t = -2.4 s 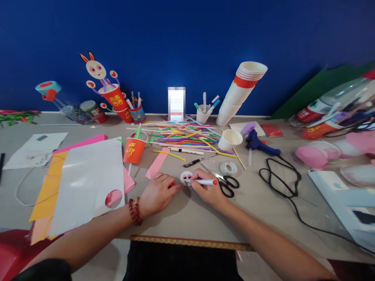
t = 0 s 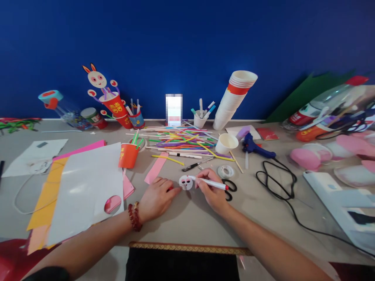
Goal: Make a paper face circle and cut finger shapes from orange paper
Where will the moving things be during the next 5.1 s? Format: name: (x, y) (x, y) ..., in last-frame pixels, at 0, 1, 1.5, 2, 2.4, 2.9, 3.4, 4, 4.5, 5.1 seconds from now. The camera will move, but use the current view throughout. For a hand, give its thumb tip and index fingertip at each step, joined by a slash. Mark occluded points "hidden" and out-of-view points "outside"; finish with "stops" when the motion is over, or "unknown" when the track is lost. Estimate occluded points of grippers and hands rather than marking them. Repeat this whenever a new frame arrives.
white marker with red cap: (212, 183) (214, 194) (225, 194) (222, 178) (206, 162) (191, 148) stops
white paper face circle: (186, 183) (195, 189) (195, 189) (195, 189) (195, 189) (192, 188) (183, 185) (173, 175) stops
white and yellow paper sheets with cut-out holes: (88, 188) (88, 188) (88, 188) (88, 188) (88, 188) (88, 188) (88, 188) (88, 188) (89, 181) (84, 172)
left hand: (173, 193)/(181, 189) (189, 197)/(196, 178) (209, 201)/(197, 202) (210, 186)/(202, 188) (183, 150)/(182, 149) (188, 183)/(187, 173) (183, 189)/(182, 179) (125, 203)/(116, 184) (102, 212)/(109, 197) (76, 200)/(80, 193)
right hand: (198, 179)/(198, 181) (205, 189)/(202, 196) (224, 186)/(205, 188) (231, 182)/(211, 169) (223, 174)/(213, 170) (213, 175)/(206, 174) (207, 175)/(202, 173) (202, 176)/(197, 174) (198, 183)/(193, 184) (148, 207)/(139, 201)

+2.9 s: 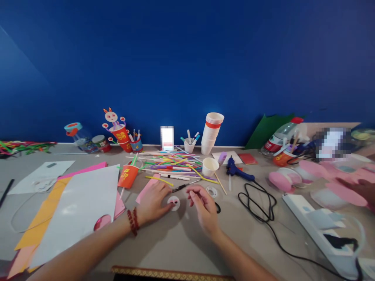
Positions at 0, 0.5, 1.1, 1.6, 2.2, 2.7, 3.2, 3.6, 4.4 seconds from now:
white paper face circle: (174, 203) (169, 203) (162, 195) stops
white and yellow paper sheets with cut-out holes: (82, 208) (82, 208) (82, 208) (84, 198) (82, 190) (82, 201) (69, 194) (65, 194) (74, 200)
light orange paper sheet: (23, 258) (23, 258) (23, 258) (23, 258) (23, 258) (23, 258) (23, 258) (12, 259) (18, 267)
left hand: (174, 202)/(174, 192) (171, 209)/(169, 199) (114, 222)/(110, 202) (91, 232)/(101, 215) (72, 215)/(76, 210) (89, 223)/(87, 214) (51, 235)/(55, 231) (53, 232)/(57, 220) (73, 235)/(83, 219)
right hand: (191, 191)/(187, 190) (188, 192)/(184, 191) (185, 194)/(182, 193) (181, 200)/(177, 201) (135, 223)/(128, 217) (97, 229)/(98, 218) (89, 220)/(93, 209) (74, 215)/(75, 205) (86, 197)/(92, 197)

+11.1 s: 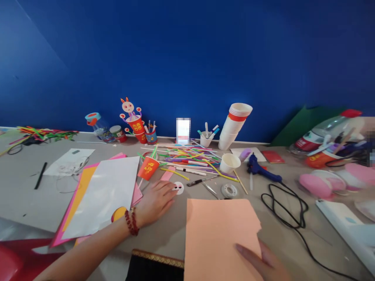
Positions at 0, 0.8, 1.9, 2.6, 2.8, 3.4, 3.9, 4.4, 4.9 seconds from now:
white paper face circle: (178, 187) (171, 177) stops
light orange paper sheet: (221, 238) (199, 223) (199, 200) (196, 212) (194, 209) stops
black-handled scissors: (213, 193) (213, 193) (237, 194) (240, 198) (241, 199) (243, 196) stops
black pen: (200, 181) (200, 181) (200, 181) (200, 181) (200, 181) (198, 170) (220, 196) (220, 199) (235, 220)
left hand: (172, 200)/(179, 191) (188, 229)/(198, 203) (193, 201)/(197, 183) (184, 203)/(189, 194) (167, 187)/(171, 182) (175, 208)/(181, 194) (177, 202)/(181, 187) (203, 203)/(198, 200) (204, 223)/(195, 226)
right hand: (237, 237)/(232, 231) (208, 220)/(205, 209) (238, 196)/(237, 190) (243, 203)/(242, 196) (242, 200)/(240, 195) (202, 173)/(200, 173) (219, 190)/(210, 186) (209, 197)/(205, 199) (214, 206)/(212, 220)

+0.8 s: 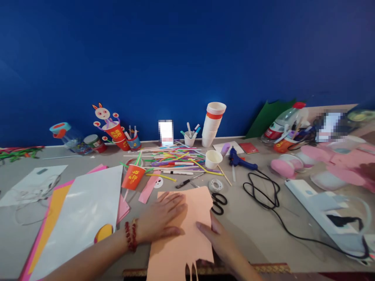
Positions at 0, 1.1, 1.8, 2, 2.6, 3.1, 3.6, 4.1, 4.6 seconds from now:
light orange paper sheet: (183, 230) (184, 205) (179, 220) (176, 217) (176, 217) (176, 217) (176, 217) (176, 217) (179, 206)
black-handled scissors: (217, 202) (221, 188) (224, 193) stops
black pen: (187, 181) (187, 181) (187, 181) (187, 181) (184, 172) (206, 194) (206, 197) (221, 216) (217, 235)
left hand: (180, 234)/(188, 205) (183, 204)/(185, 184) (174, 207)/(178, 198) (155, 195)/(159, 188) (165, 215)/(170, 199) (167, 208)/(169, 192) (191, 205)/(187, 202) (193, 225)/(186, 230) (176, 224)/(187, 219)
right hand: (198, 220)/(195, 210) (224, 190)/(222, 184) (228, 196)/(227, 189) (227, 193)/(225, 189) (189, 173)/(187, 174) (204, 188)/(197, 186) (196, 197)/(193, 200) (201, 206)/(201, 220) (202, 223)/(193, 217)

